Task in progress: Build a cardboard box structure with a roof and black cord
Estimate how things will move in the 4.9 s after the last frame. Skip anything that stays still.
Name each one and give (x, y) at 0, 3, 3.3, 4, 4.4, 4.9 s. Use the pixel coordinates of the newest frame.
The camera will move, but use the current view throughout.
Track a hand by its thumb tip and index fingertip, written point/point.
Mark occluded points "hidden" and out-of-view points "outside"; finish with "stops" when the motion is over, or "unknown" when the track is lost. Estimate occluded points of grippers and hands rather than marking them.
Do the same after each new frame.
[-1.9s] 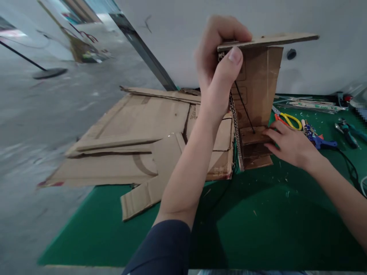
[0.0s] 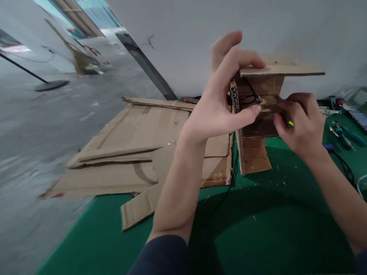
cardboard structure with roof: (255, 111) (261, 102) (259, 101) (263, 101) stops
small cardboard box on black cord: (263, 116) (271, 109) (271, 110) (272, 112) (272, 113) (273, 115)
left hand: (263, 112)/(265, 70) (246, 109)/(273, 75) unknown
right hand: (279, 113)/(277, 105) (248, 148)/(245, 151) (249, 150)/(248, 155) (248, 151)/(247, 155) (248, 150)/(247, 154) (248, 153)/(245, 154)

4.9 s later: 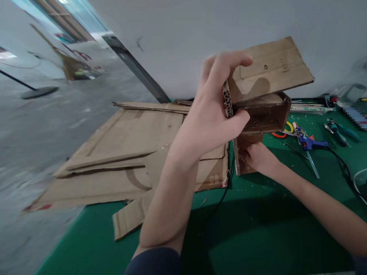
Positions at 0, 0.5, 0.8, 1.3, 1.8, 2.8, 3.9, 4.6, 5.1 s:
cardboard structure with roof: (257, 99) (256, 100) (256, 98) (258, 100) (256, 98) (253, 106) (251, 109) (246, 107) (244, 104)
small cardboard box on black cord: (264, 114) (264, 115) (264, 116) (266, 116) (265, 117) (253, 150) hidden (251, 149) (250, 142)
left hand: (234, 114)/(259, 65) (243, 112)/(260, 43) (238, 115)/(260, 51) (242, 115)/(259, 64) (243, 115)/(255, 65) (245, 111)/(245, 60) (253, 94)/(241, 68) (245, 90)/(230, 68) unknown
right hand: (244, 154)/(242, 154) (245, 155)/(244, 158) (246, 155)/(246, 159) (244, 156)/(244, 160) (288, 130)/(290, 137) (284, 91)/(287, 68) unknown

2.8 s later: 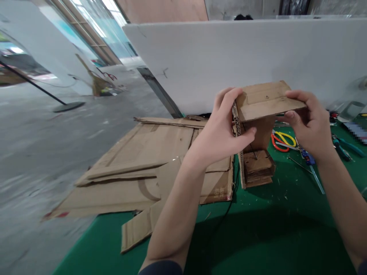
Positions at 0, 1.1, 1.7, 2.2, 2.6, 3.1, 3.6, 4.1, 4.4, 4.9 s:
cardboard structure with roof: (258, 126) (256, 129) (252, 127) (250, 125) (249, 123) (253, 125) (253, 126) stops
small cardboard box on black cord: (258, 164) hidden (256, 162) (255, 155) (257, 151) (259, 149) (259, 144) stops
left hand: (251, 130)/(252, 93) (258, 119)/(249, 98) (252, 115)/(240, 98) unknown

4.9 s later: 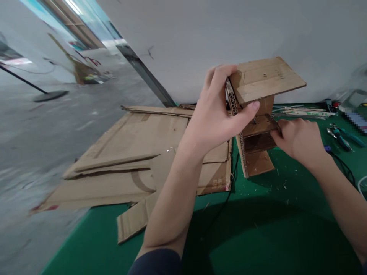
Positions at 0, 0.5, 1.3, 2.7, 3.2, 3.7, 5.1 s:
cardboard structure with roof: (256, 111) (257, 113) (259, 116) (265, 123) (263, 126) stops
small cardboard box on black cord: (259, 133) (259, 150) (259, 154) stops
left hand: (261, 106)/(244, 74) (261, 107)/(248, 74) (264, 106)/(254, 72) unknown
right hand: (277, 129)/(284, 134) (275, 145)/(286, 140) (289, 97)/(295, 65) (300, 87)/(293, 72) (289, 95)/(289, 66) (271, 104)/(279, 101) (284, 103)/(281, 105)

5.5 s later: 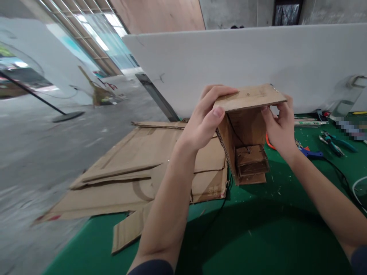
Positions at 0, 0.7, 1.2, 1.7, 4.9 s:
right hand: (264, 107)/(262, 104) (266, 104)/(269, 88) (269, 99)/(269, 93) (268, 101)/(271, 96) (267, 104)/(259, 100)

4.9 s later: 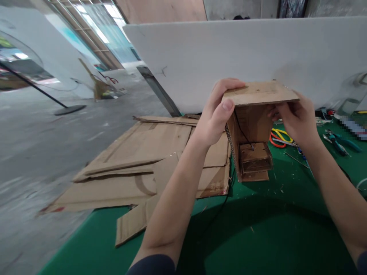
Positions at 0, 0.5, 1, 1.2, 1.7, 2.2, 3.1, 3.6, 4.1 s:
right hand: (275, 99)/(266, 96) (270, 101)/(267, 107) (275, 100)/(269, 106) (275, 101)/(268, 102) (276, 99)/(268, 104) (278, 98)/(270, 105) (282, 97)/(275, 108) (278, 100)/(269, 111) (278, 100)/(273, 111)

